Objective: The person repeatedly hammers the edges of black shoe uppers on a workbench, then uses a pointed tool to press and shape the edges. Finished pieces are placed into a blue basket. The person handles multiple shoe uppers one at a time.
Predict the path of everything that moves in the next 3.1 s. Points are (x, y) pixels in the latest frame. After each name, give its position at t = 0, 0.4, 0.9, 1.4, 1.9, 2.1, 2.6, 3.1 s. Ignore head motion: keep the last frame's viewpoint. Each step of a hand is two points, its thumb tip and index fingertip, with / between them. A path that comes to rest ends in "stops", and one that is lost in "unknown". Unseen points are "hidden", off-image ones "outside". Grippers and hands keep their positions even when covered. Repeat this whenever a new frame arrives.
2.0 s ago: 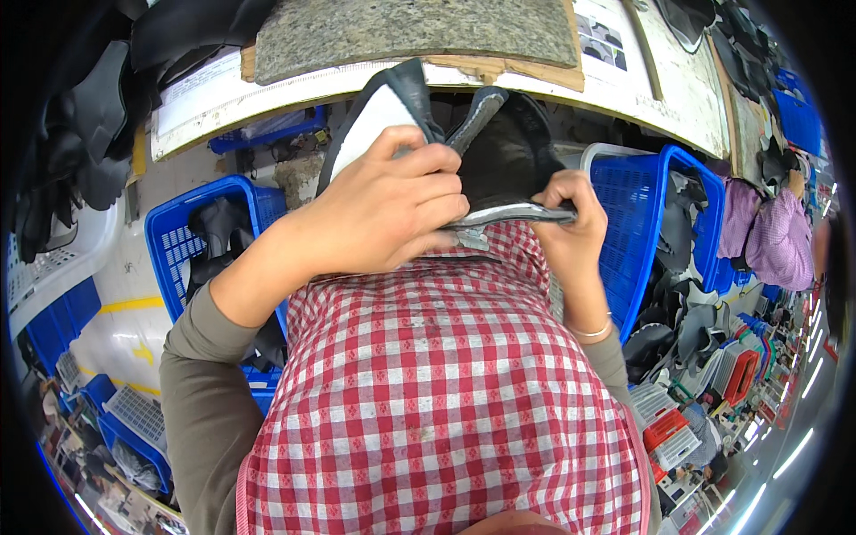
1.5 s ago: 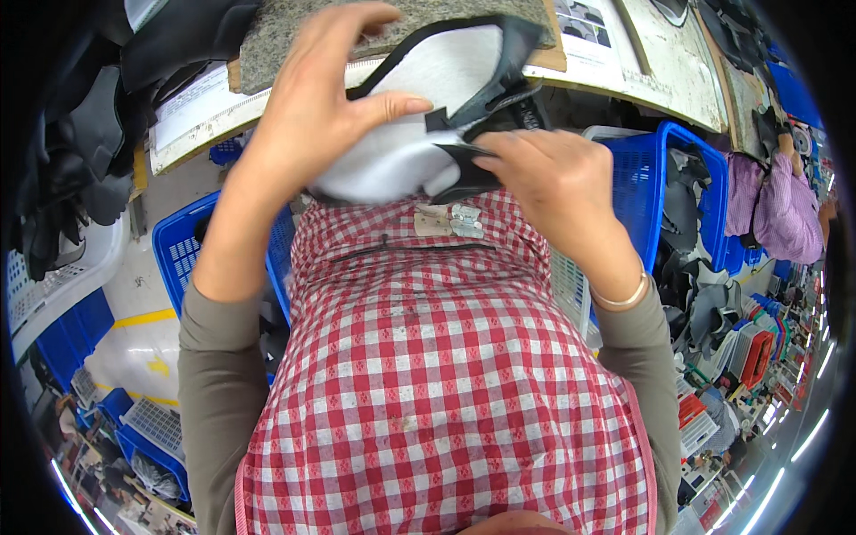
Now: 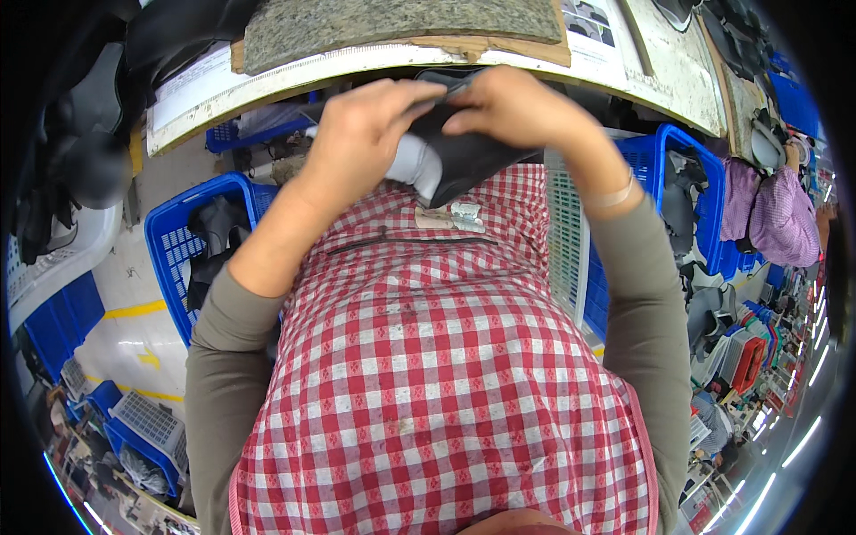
black shoe upper: (448, 144) (418, 153) (414, 163) (407, 169) (411, 174) (416, 177) (422, 184) (423, 177)
left hand: (413, 111)/(428, 91) (386, 146)/(395, 132) (411, 131)/(392, 132) (405, 137)/(408, 138) (398, 147)/(410, 139) (406, 155)/(418, 146) (406, 161)/(415, 152) (406, 164)/(404, 157)
right hand: (453, 126)/(449, 106) (442, 141)/(449, 125) (453, 170)/(456, 155) (441, 158)/(453, 129) (450, 165)/(461, 146) (450, 159)/(462, 141) (452, 166)/(463, 147) (465, 151)/(495, 113)

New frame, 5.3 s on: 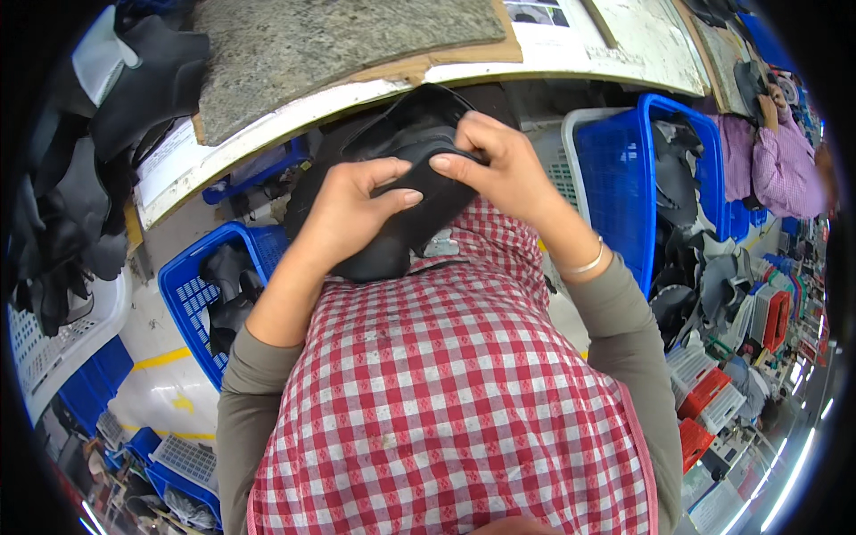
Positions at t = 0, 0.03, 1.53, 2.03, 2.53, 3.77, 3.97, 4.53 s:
hammer with wooden handle: (598, 20) (598, 20) outside outside (367, 13) outside (429, 38) (424, 20)
black shoe upper: (415, 181) (413, 180) outside outside outside (306, 33) (323, 39) (344, 17)
left hand: (415, 201)/(419, 178) (414, 198)/(414, 180) (252, 18)/outside outside outside outside (319, 41)/outside (335, 73)/outside
right hand: (437, 167)/(461, 162) (442, 163)/(469, 161) outside (507, 9)/(517, 15) (375, 16)/(412, 7) (440, 4)/(470, 3) (440, 58)/(466, 55) (441, 39)/(471, 37)

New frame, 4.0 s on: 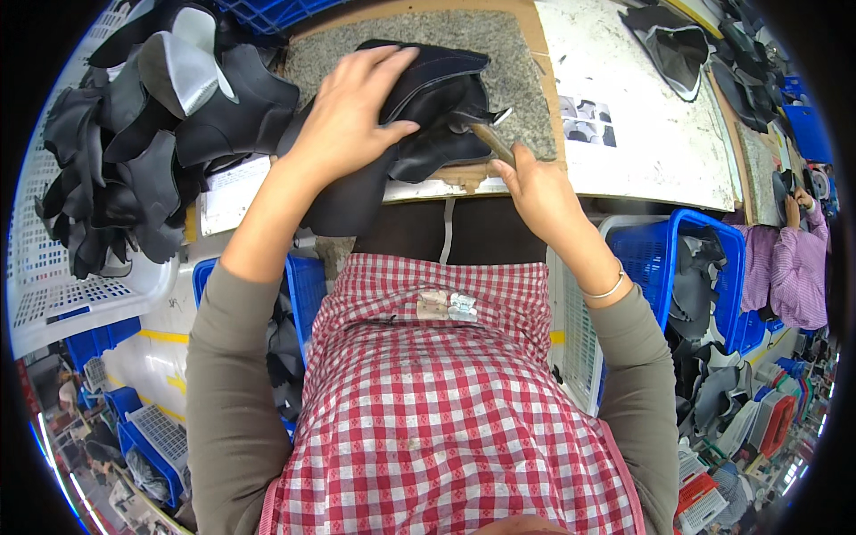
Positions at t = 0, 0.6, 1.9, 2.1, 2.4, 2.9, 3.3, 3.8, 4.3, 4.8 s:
hammer with wooden handle: (490, 139) (493, 122) (445, 208) (477, 230) (483, 197) (459, 128) (439, 106) (475, 102) (517, 93) (496, 119)
black shoe upper: (408, 118) (428, 103) (240, 309) (240, 309) hidden hidden hidden hidden hidden hidden
black shoe upper: (230, 110) (230, 110) (230, 110) (205, 91) (180, 153) (384, 98) (374, 83) (388, 82) (278, 85) (346, 76)
left hand: (405, 119)/(412, 59) (409, 149)/(415, 77) (310, 168)/(297, 128) (265, 126)/(241, 83) (173, 185)/(155, 164) (361, 80)/(386, 54) (365, 53)/(367, 43) (355, 60)/(353, 39) outside (326, 95)/(327, 29)
right hand: (493, 161)/(515, 161) (497, 146)/(522, 149) (442, 244)/(459, 238) (471, 253)/(487, 244) (475, 228)/(489, 222) (459, 153)/(487, 158) (433, 127)/(468, 121) (468, 127)/(498, 126) (494, 157)/(516, 144) (489, 151)/(510, 155)

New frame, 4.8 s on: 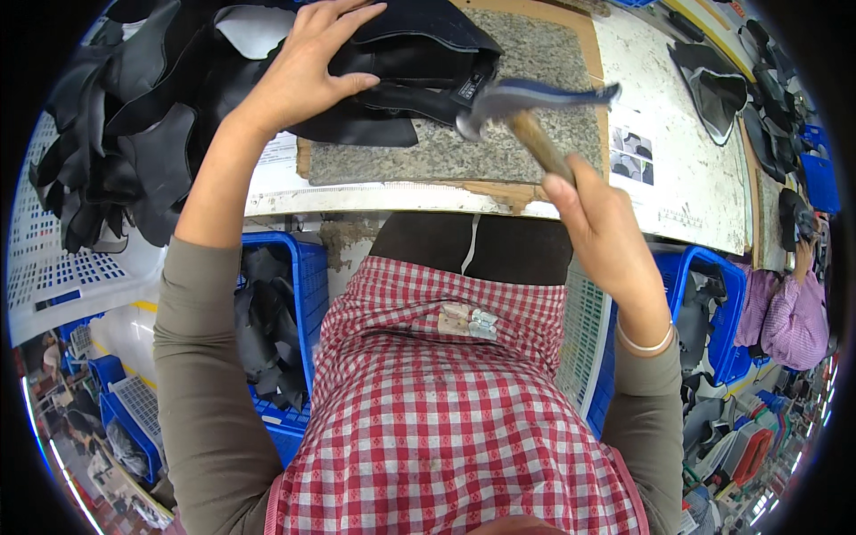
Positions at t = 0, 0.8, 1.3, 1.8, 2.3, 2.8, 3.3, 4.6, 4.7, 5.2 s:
hammer with wooden handle: (535, 136) (499, 89) (444, 112) (526, 173) (495, 202) (499, 149) (445, 102) (584, 106) (560, 110) (553, 132)
black shoe upper: (401, 67) (364, 110) (360, 97) (241, 307) (227, 333) hidden hidden hidden hidden hidden
black shoe upper: hidden hidden hidden (165, 158) (156, 152) (437, 78) (430, 78) (414, 94) (454, 124) (522, 93)
left hand: (367, 82)/(382, 10) (362, 109)/(351, 50) (367, 126)/(357, 50) (240, 322)/(200, 282) (134, 159)/(134, 121) (356, 77)/(425, 49) (368, 67)/(424, 36) outside (525, 28)/(538, 11) (496, 5)/outside
right hand: (541, 178)/(555, 182) (499, 128)/(523, 140) (468, 133)/(497, 133) (532, 201)/(544, 214) (503, 230)/(524, 231) (517, 183)/(536, 180) (461, 136)/(498, 139) (582, 182)/(590, 171) (563, 166)/(581, 174) (555, 165)/(572, 174)

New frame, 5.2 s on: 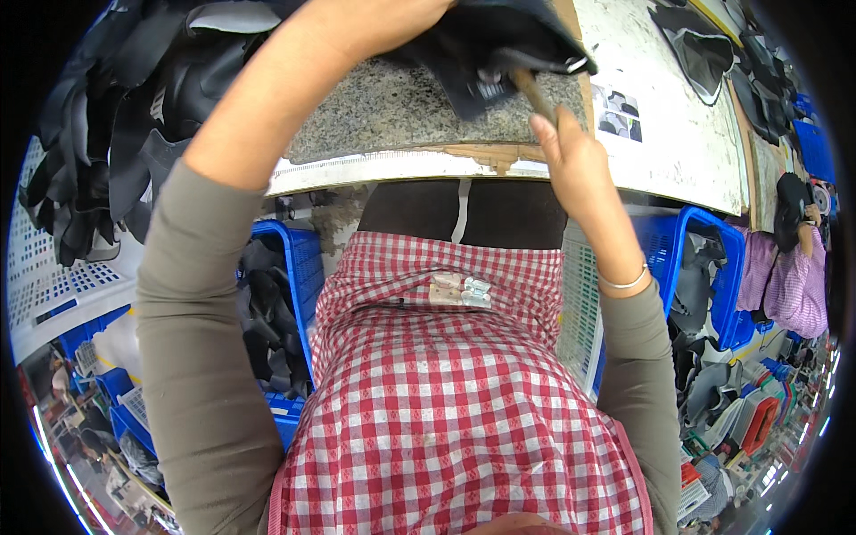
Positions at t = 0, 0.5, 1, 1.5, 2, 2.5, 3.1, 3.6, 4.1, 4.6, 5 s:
hammer with wooden handle: (530, 88) (513, 78) (490, 87) (515, 144) (463, 198) (494, 166) (458, 129) (463, 88) (426, 108) (467, 79) (497, 57)
black shoe upper: (488, 47) (422, 62) (412, 77) (322, 169) (231, 343) hidden hidden hidden hidden hidden hidden
black shoe upper: (154, 167) (154, 167) (154, 167) (154, 167) (214, 212) (170, 196) (411, 67) (434, 75) (439, 65) (447, 50) (436, 56)
left hand: outside (416, 115)/(397, 42) (397, 115)/(379, 41) (306, 248)/(284, 166) (258, 235)/(208, 228) (151, 246)/(125, 225) (358, 122)/(365, 49) (414, 25)/(415, 10) (393, 30)/(396, 12) (404, 13)/(390, 8) (394, 7)/(384, 0)
right hand: (534, 120)/(554, 129) (526, 117)/(545, 126) (508, 107)/(533, 118) (527, 171)/(541, 181) (479, 231)/(507, 230) (500, 206)/(523, 199) (467, 155)/(496, 156) (463, 133)/(499, 131) (443, 136)/(481, 127) (480, 101)/(515, 105) (496, 90)/(528, 101)

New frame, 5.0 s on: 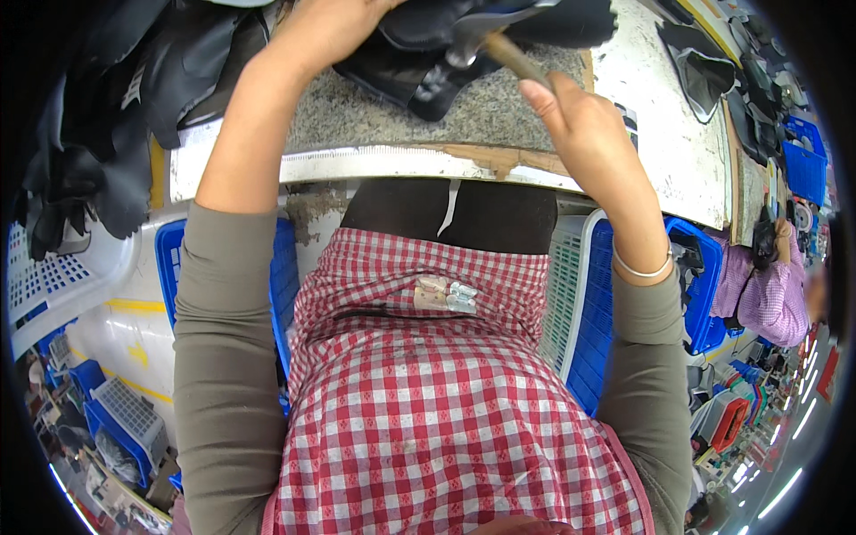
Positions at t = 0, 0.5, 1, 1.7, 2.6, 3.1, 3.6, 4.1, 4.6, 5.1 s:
hammer with wooden handle: (511, 56) (488, 68) (616, 50) (513, 93) (530, 70) (477, 128) (533, 168) (525, 171) (442, 46) (452, 22)
black shoe upper: (441, 47) (451, 41) (357, 44) (470, 55) (469, 45) (222, 297) (222, 297) hidden hidden hidden
black shoe upper: hidden hidden hidden hidden (105, 185) (105, 185) (109, 169) (367, 2) (345, 40) (349, 48)
left hand: outside (390, 28)/outside unknown
right hand: (508, 91)/(536, 105) (498, 99)/(527, 104) (625, 131)/(608, 132) (516, 125)/(538, 134) (498, 111)/(518, 104) (489, 167)/(501, 178) (527, 202)/(548, 210) (524, 214)/(537, 212) (450, 67)/(479, 80) (462, 53)/(495, 63)

